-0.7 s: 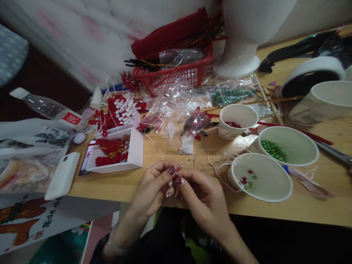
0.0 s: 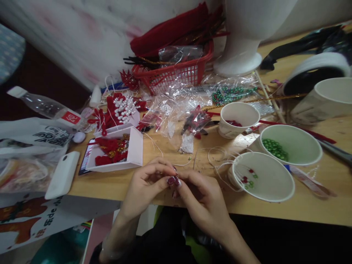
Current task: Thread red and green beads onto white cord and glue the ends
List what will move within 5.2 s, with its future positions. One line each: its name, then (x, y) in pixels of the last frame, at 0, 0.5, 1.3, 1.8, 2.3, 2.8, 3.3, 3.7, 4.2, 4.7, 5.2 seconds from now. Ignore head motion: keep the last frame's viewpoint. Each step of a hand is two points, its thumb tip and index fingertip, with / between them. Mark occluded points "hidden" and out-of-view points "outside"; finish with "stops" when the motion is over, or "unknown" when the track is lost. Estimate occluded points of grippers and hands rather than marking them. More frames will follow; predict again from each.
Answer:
white cord: (176, 175) (173, 180) (157, 174) (151, 171) (170, 166) (176, 184) (172, 175) (160, 180) (165, 172) (162, 175) (177, 176)
left hand: (173, 177)/(175, 175) (171, 181)/(171, 181) (141, 169)/(138, 172) unknown
right hand: (176, 182)/(168, 185) (176, 188)/(161, 188) (172, 183)/(165, 183) (189, 171)/(187, 171) (191, 173)/(190, 157) (180, 191)/(170, 192) (177, 182)/(169, 184) (169, 180)/(167, 185) (170, 184)/(166, 186) (167, 184)/(168, 183) (187, 177)/(179, 176)

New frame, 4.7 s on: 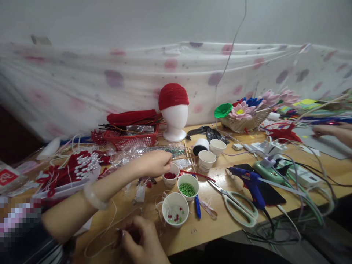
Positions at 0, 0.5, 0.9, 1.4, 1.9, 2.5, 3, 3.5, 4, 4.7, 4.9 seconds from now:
white cord: (110, 227) (123, 221) (130, 215) (129, 215) (130, 213) (131, 214) (131, 213) (130, 215) (127, 217) stops
small red bead: hidden (125, 202) (130, 216) (127, 210) (128, 210) (129, 211) hidden hidden hidden hidden hidden
left hand: (167, 167)/(165, 170) (124, 199)/(123, 202) (130, 212)/(132, 216) (128, 207)/(135, 212) (131, 207)/(135, 210) (131, 209)/(135, 210) (130, 214)/(131, 211) (127, 215)/(128, 216) (126, 213)/(125, 217) (124, 216)/(123, 220) (124, 217)/(123, 220)
right hand: (114, 235)/(115, 238) (129, 218)/(126, 223) (129, 218)/(126, 226) (130, 217)/(127, 226) (131, 217)/(129, 225) (131, 217)/(129, 226) (130, 217)/(125, 220) (129, 218)/(121, 223) (125, 224)/(119, 221) (126, 224)/(116, 223) (124, 226)/(116, 225)

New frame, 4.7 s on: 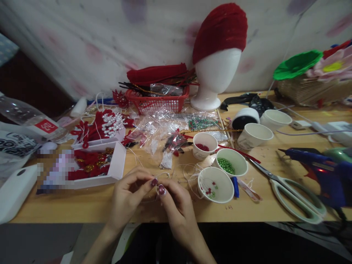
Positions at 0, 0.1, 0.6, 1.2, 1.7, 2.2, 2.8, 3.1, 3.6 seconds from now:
white cord: (158, 184) (157, 183) (157, 180) (152, 183) (138, 178) (143, 186) (160, 190) (159, 188) (158, 185)
left hand: (156, 180)/(155, 183) (155, 181)/(154, 184) (154, 181)/(155, 184) (144, 174)/(142, 182) unknown
right hand: (158, 188)/(149, 185) (157, 190)/(149, 187) (158, 188)/(150, 188) (158, 188)/(154, 192) (166, 185)/(162, 186) (166, 184)/(164, 177) (162, 197)/(153, 199) (161, 194)/(152, 198) (160, 193)/(151, 194)

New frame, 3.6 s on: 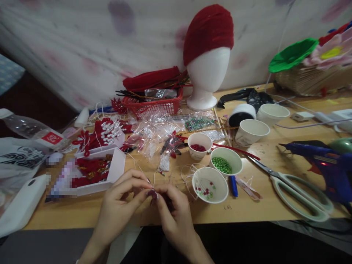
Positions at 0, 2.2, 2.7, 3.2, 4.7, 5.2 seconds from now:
white cord: (153, 188) (148, 184) (147, 184) (148, 193) (146, 187) (146, 188)
right hand: (155, 196)/(147, 197) (149, 197)/(144, 200) (148, 198)/(143, 203) (150, 200)/(144, 200) (148, 197)/(144, 202) (149, 198)/(145, 204)

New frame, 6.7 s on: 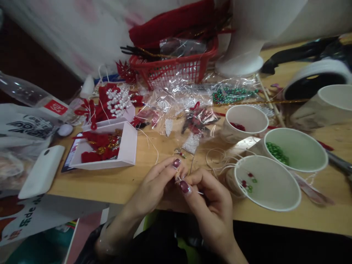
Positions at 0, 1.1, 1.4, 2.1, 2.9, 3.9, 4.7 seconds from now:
white cord: (179, 178) (171, 172) (171, 172) (168, 172) (168, 172) (168, 173) (182, 177)
clear plastic bag of white beads: (168, 116) (168, 116) (168, 116) (168, 111) (175, 120) (175, 114) (172, 121)
left hand: (180, 160)/(178, 179) (183, 123)/(185, 128) (190, 118)/(190, 123) (148, 106)/(156, 111) (178, 123)/(174, 121) (168, 109)/(162, 113) (184, 157)/(176, 154)
right hand: (182, 182)/(183, 194) (189, 176)/(184, 189) (185, 177)/(184, 189) (178, 179)/(181, 190) (176, 179)/(179, 190) (174, 179)/(176, 192) (185, 183)/(179, 191)

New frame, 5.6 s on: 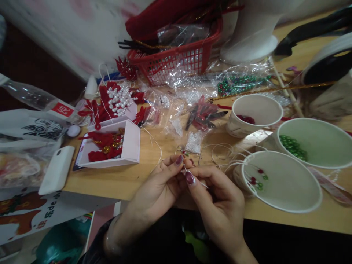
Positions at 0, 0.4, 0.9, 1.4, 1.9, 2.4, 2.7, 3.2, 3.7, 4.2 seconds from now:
white cord: (184, 169) (185, 169) (183, 170) (182, 170) (181, 173) (178, 170) (178, 171) (179, 169) (178, 168) (176, 163)
left hand: (188, 160)/(183, 160) (189, 159)/(182, 160) (186, 158)/(180, 162) (184, 159)/(179, 161) (188, 168)/(174, 165) (183, 169)/(171, 167) (183, 166)/(172, 165) (175, 166)/(170, 164) (175, 167)/(171, 167) (175, 166)/(178, 165)
right hand: (187, 176)/(182, 182) (188, 177)/(184, 179) (186, 178)/(184, 182) (185, 180)/(182, 184) (185, 179)/(183, 185) (183, 180)/(178, 182) (183, 180)/(180, 183) (182, 179)/(176, 180) (182, 180)/(175, 182) (180, 177)/(174, 171)

